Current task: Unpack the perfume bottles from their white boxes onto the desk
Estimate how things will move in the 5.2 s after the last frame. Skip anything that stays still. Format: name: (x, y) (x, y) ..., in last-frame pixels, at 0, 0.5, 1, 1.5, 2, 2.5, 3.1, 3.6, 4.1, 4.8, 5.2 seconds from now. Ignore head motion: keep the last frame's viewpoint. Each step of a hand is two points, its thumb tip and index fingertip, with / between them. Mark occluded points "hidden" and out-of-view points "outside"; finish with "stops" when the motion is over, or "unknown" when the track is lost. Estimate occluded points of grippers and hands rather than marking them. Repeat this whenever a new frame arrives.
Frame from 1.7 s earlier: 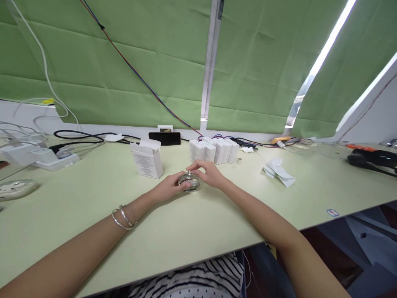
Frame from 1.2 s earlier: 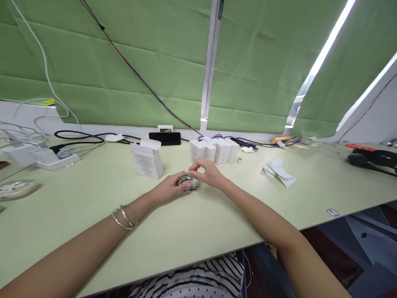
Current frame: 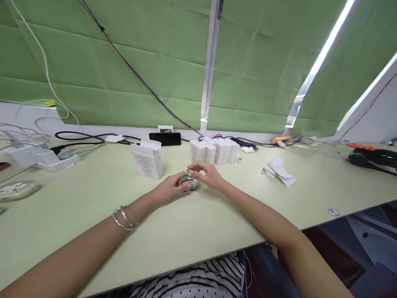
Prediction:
white perfume box with green picture: (148, 160) (148, 160) (148, 160) (148, 160) (148, 160) (150, 159) (193, 177) stops
round clear glass perfume bottle: (189, 182) (189, 182) (190, 182) (190, 182) (189, 182) (188, 183) (205, 151) (191, 170) (190, 172) hidden hidden
silver perfume cap: (239, 161) (239, 161) (240, 153) (229, 144) (189, 172) (189, 173) (224, 145) (197, 163) (194, 171) hidden hidden
left hand: (192, 183)/(193, 178) (192, 183)/(192, 180) (192, 184)/(191, 182) (192, 184)/(190, 182) (192, 184)/(191, 179) (156, 156)/(140, 144) (186, 181)/(184, 176) (188, 184)/(183, 165) (187, 182)/(181, 168) (186, 181)/(181, 167) (186, 181)/(180, 164)
right hand: (191, 173)/(187, 169) (194, 172)/(188, 173) (239, 148)/(239, 145) (228, 146)/(231, 142) (189, 187)/(187, 168) (190, 186)/(187, 169) (208, 157)/(228, 145) (199, 169)/(197, 159) (202, 169)/(194, 169) (205, 165)/(204, 162) (205, 164)/(204, 161)

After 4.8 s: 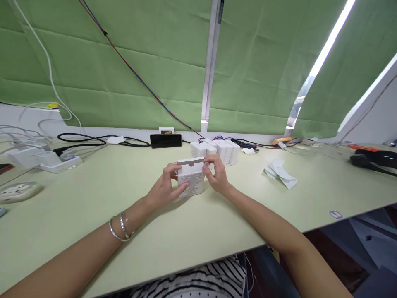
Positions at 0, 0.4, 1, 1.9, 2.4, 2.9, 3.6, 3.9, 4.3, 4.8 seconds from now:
white perfume box with green picture: (191, 179) (191, 179) (190, 179) (190, 181) (190, 181) (189, 182) (170, 162) stops
white perfume box with green picture: (198, 151) (198, 151) (198, 151) (198, 151) (198, 151) (198, 151) (198, 151) (198, 151) (192, 157) (192, 157)
white perfume box with red picture: (210, 151) (210, 151) (210, 151) (210, 151) (210, 151) (210, 151) (210, 151) (210, 151) (204, 157) (204, 157)
white perfume box: (216, 149) (216, 149) (216, 149) (216, 149) (216, 149) (216, 149) (216, 149) (216, 149) (209, 152) (203, 146)
white perfume box: (221, 152) (221, 152) (221, 152) (221, 152) (221, 152) (221, 152) (221, 152) (221, 152) (214, 154) (211, 153)
white perfume box: (228, 152) (228, 152) (228, 152) (228, 152) (228, 152) (228, 152) (228, 152) (225, 153) (219, 154) (217, 154)
white perfume box with red picture: (234, 152) (234, 152) (234, 152) (234, 152) (234, 152) (234, 152) (234, 152) (232, 152) (226, 154) (224, 154)
left hand: (186, 183)/(182, 168) (187, 182)/(181, 165) (184, 175)/(179, 172) (176, 169)/(176, 163) (177, 171)/(181, 171) (187, 187)/(186, 166) (176, 172)/(165, 154) (176, 173)/(170, 162) (176, 171)/(171, 161) (177, 172)/(169, 156)
right hand: (205, 166)/(204, 163) (205, 166)/(204, 163) (202, 169)/(199, 171) (202, 168)/(199, 171) (201, 170)/(196, 172) (187, 189)/(186, 176) (230, 159)/(233, 151) (229, 160)/(232, 153) (224, 161)/(226, 153) (210, 166)/(211, 156)

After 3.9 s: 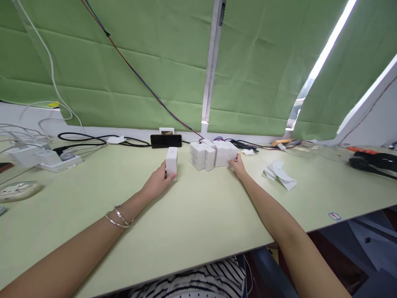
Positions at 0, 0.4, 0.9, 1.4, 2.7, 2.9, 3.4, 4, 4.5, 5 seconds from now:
white perfume box with green picture: (171, 162) (173, 162) (172, 161) (172, 160) (108, 156) (108, 156) (108, 156) (99, 153) (105, 153) (107, 151)
white perfume box with green picture: (197, 156) (193, 157) (193, 157) (193, 157) (190, 157) (187, 156) (152, 156) (121, 154) stops
white perfume box with red picture: (209, 157) (204, 157) (205, 158) (201, 157) (201, 157) (201, 157) (201, 157) (201, 157) (201, 157) (195, 155)
white perfume box: (215, 152) (210, 152) (202, 148) stops
white perfume box: (220, 155) (214, 155) (211, 154) stops
white perfume box: (226, 154) (220, 155) stops
white perfume box with red picture: (233, 153) (226, 155) stops
left hand: (176, 173)/(171, 162) (177, 172)/(171, 161) (177, 173)/(169, 157) (175, 174)/(166, 154) (172, 175)/(168, 156) (174, 176)/(167, 158) (153, 166)/(143, 157) (127, 163)/(106, 162) (131, 164)/(99, 162) (131, 157)/(97, 148)
right hand: (229, 161)/(232, 154) (224, 162)/(226, 154) (211, 167)/(211, 156) (196, 175)/(193, 163) (191, 173)/(196, 159) (187, 172)/(190, 158) (171, 180)/(160, 170) (170, 180)/(161, 174) (182, 163)/(178, 152) (192, 159)/(201, 148)

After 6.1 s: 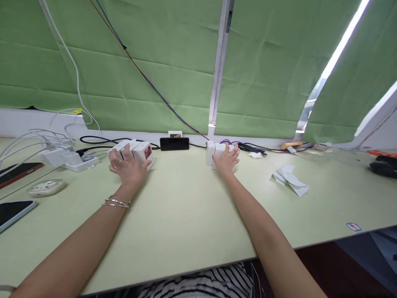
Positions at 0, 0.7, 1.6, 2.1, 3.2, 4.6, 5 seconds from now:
white perfume box with green picture: (119, 155) (120, 153) (121, 153) (124, 152) stops
white perfume box: (210, 153) (206, 150) (150, 153) stops
white perfume box: (218, 155) (213, 152) (159, 154) stops
white perfume box: (225, 156) (220, 151) (167, 153) stops
white perfume box with red picture: (232, 156) (226, 151) (176, 152) (179, 153) (189, 183) (193, 177) (211, 170)
left hand: (152, 160)/(128, 146) (152, 164)/(112, 151) (147, 165)/(117, 150) (145, 161)/(119, 150) (178, 170)/(178, 175) (184, 182)/(183, 181) (183, 179)/(179, 178)
right hand: (215, 156)/(227, 145) (211, 152)/(221, 143) (173, 159)/(184, 149) (178, 164)/(183, 158) (196, 197)/(186, 179) (203, 183)/(194, 171) (231, 171)/(220, 163)

